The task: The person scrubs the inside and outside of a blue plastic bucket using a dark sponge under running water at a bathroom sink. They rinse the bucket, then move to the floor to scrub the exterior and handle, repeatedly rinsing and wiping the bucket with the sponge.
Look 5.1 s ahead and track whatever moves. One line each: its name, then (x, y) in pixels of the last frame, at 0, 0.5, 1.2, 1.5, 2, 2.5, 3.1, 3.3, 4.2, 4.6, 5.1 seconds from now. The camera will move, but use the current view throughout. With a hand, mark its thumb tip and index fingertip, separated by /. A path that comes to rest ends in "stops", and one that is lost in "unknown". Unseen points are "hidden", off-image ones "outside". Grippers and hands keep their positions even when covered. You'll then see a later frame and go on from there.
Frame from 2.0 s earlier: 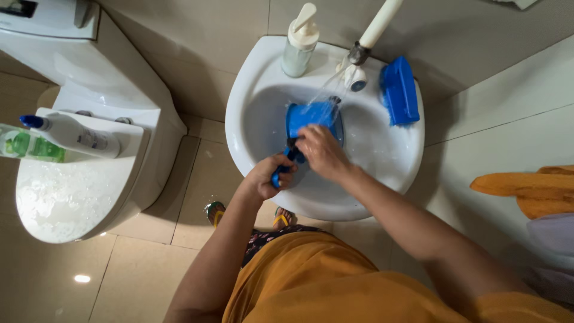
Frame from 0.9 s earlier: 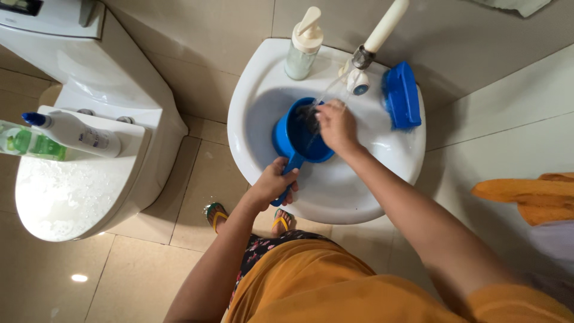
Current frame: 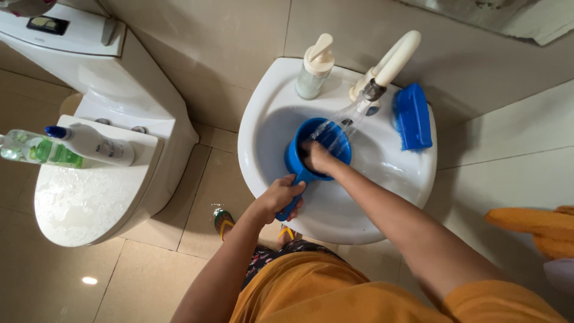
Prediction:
blue plastic dipper bucket: (317, 150) (313, 146) (312, 146) (312, 147) (312, 147) (311, 145) (308, 145) (307, 144) (307, 144) (316, 154) (320, 150)
dark scouring sponge: (307, 153) (307, 148) hidden hidden hidden (307, 147) hidden hidden hidden (328, 155) (369, 135)
left hand: (305, 183)/(305, 189) (305, 182)/(303, 186) (304, 178)/(302, 181) (305, 180)/(302, 185) (305, 180)/(302, 186) (304, 178)/(303, 185) (302, 177)/(299, 182) (301, 177)/(298, 184) (304, 176)/(299, 184) (309, 190)/(301, 189) (296, 182)/(280, 170)
right hand: (304, 157)/(299, 151) (305, 153)/(305, 148) (314, 168)/(312, 170) (297, 151)/(293, 151) (300, 153)/(298, 150) (311, 157)/(310, 153) (301, 150)/(301, 151) (307, 142)/(308, 141) (311, 141)/(312, 143) (332, 139)/(326, 143) (372, 139)/(379, 131)

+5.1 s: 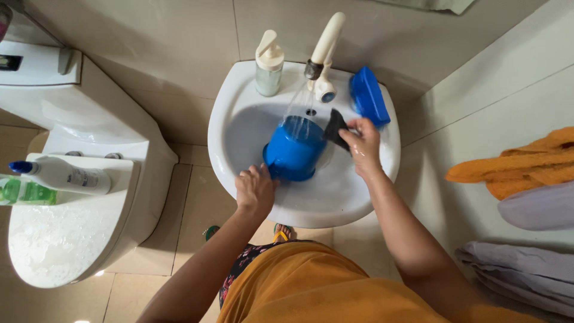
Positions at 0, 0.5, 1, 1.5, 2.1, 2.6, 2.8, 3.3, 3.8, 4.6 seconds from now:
blue plastic dipper bucket: (295, 149) (295, 152) (309, 155) (298, 159) (294, 149) (292, 151) (290, 151) (299, 154) (304, 154) (303, 150)
dark scouring sponge: (337, 129) (270, 137) (279, 148) (332, 118) (295, 161) (296, 157) (284, 163) (294, 161) hidden hidden
left hand: (276, 182)/(260, 173) (275, 182)/(261, 178) (269, 185)/(263, 174) (264, 201)/(265, 183) (264, 180)/(255, 160) (267, 176)/(251, 171) (267, 176)/(251, 173) (274, 177)/(258, 173) stops
right hand: (340, 133)/(345, 124) (269, 154)/(269, 143) (281, 159)/(284, 145) (329, 115)/(327, 117) (302, 166)/(291, 162) (296, 160)/(294, 152) (284, 169)/(285, 168) (294, 167)/(296, 165) (296, 165)/(295, 164) (301, 165)/(299, 164)

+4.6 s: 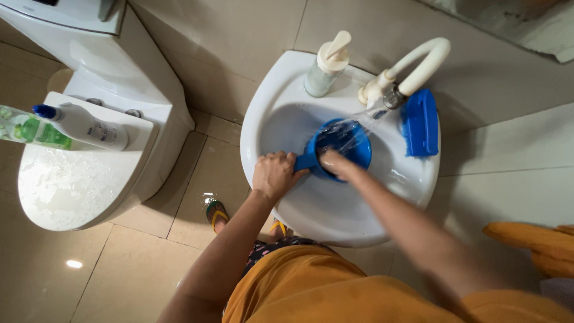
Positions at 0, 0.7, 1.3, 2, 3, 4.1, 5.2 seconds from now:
blue plastic dipper bucket: (339, 150) (343, 152) (346, 162) (287, 162) (260, 188) (254, 194) (268, 197)
dark scouring sponge: hidden (323, 154) (425, 146) (373, 132) (274, 143) (239, 168) (312, 186)
white faucet knob with blue cap: (378, 109) (378, 109) (378, 109) (392, 105) (321, 149) stops
left hand: (306, 172)/(290, 165) (306, 169)/(290, 161) (306, 199)/(304, 203) (261, 238)/(279, 241) (228, 243)/(244, 246) (248, 224)/(226, 187) (248, 232)/(228, 191)
right hand: (325, 160)/(323, 158) (325, 164)/(326, 158) (445, 141)/(436, 129) (387, 97)/(376, 101) (274, 145)/(275, 137) (258, 176)/(246, 171) (299, 182)/(289, 177)

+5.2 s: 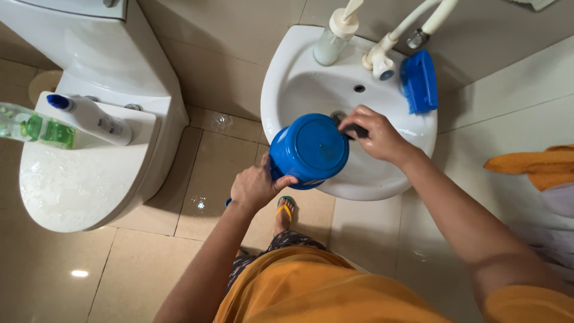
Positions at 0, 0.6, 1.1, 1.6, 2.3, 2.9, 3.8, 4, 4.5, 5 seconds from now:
dark scouring sponge: (355, 130) (336, 123) (295, 127) (298, 125) (338, 138) (344, 130) (343, 144) (336, 113) (324, 110) (380, 147)
left hand: (297, 182)/(266, 153) (298, 185)/(268, 153) (300, 180)/(267, 164) (300, 174)/(267, 162) (297, 171)/(268, 171) (298, 171)/(268, 173) (299, 169)/(268, 172) (300, 170)/(269, 173) (302, 175)/(271, 176) (311, 183)/(282, 176)
right hand: (342, 129)/(334, 124) (332, 132)/(324, 127) (311, 139)/(300, 134) (302, 148)/(296, 141) (349, 154)/(338, 141) (346, 142)/(336, 130) (343, 155)/(344, 148) (336, 121)/(337, 116) (331, 116)/(332, 109) (389, 142)/(388, 136)

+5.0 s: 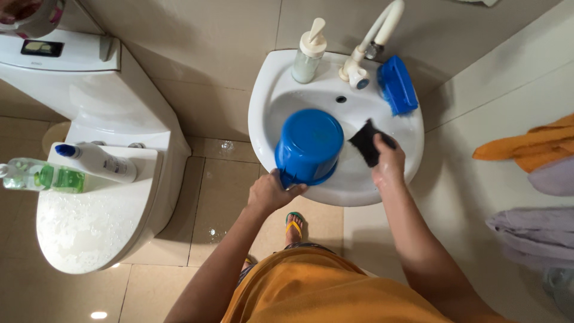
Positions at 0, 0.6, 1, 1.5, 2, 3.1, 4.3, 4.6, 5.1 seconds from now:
blue plastic dipper bucket: (309, 148) (261, 127) (299, 134) (343, 154) (362, 171) (324, 152) (313, 147) (287, 143) (310, 137)
dark scouring sponge: (369, 143) (359, 159) (359, 161) hidden hidden (351, 156) (296, 134) (292, 156) (310, 145)
left hand: (307, 185)/(280, 183) (276, 183)/(287, 184) (298, 195)/(307, 205) (316, 220)/(321, 237) (325, 236)/(327, 249) (332, 196)/(325, 211) (313, 199)/(306, 209) (294, 193)/(286, 203) (302, 180)/(303, 196)
right hand: (376, 136)/(374, 132) (372, 151)/(364, 148) (370, 153)/(358, 148) (366, 148)/(360, 139) (373, 156)/(366, 147) (358, 146)/(355, 141) (298, 142)/(293, 133) (284, 166)/(278, 156) (373, 74)/(373, 78)

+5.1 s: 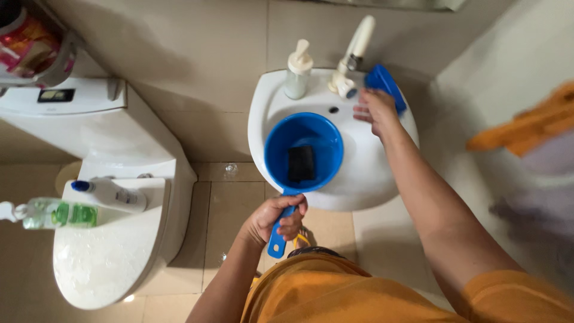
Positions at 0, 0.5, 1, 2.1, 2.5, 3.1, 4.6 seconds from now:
blue plastic dipper bucket: (303, 153) (325, 140) (332, 142) (322, 140) (319, 136) (321, 136) (324, 136)
dark scouring sponge: (301, 163) (301, 163) (301, 163) (311, 156) (316, 152) (308, 154) (307, 147)
left hand: (298, 196)/(300, 211) (327, 167)/(333, 180) (311, 138)/(305, 143) (320, 178)/(306, 168) (314, 165)/(300, 152) (315, 166)/(300, 154) (308, 161)/(294, 146)
right hand: (363, 89)/(363, 93) (335, 96)/(344, 94) (318, 84)/(309, 96) (313, 159)/(308, 157) (317, 153)/(315, 152) (307, 157)/(304, 157) (309, 149)/(305, 148)

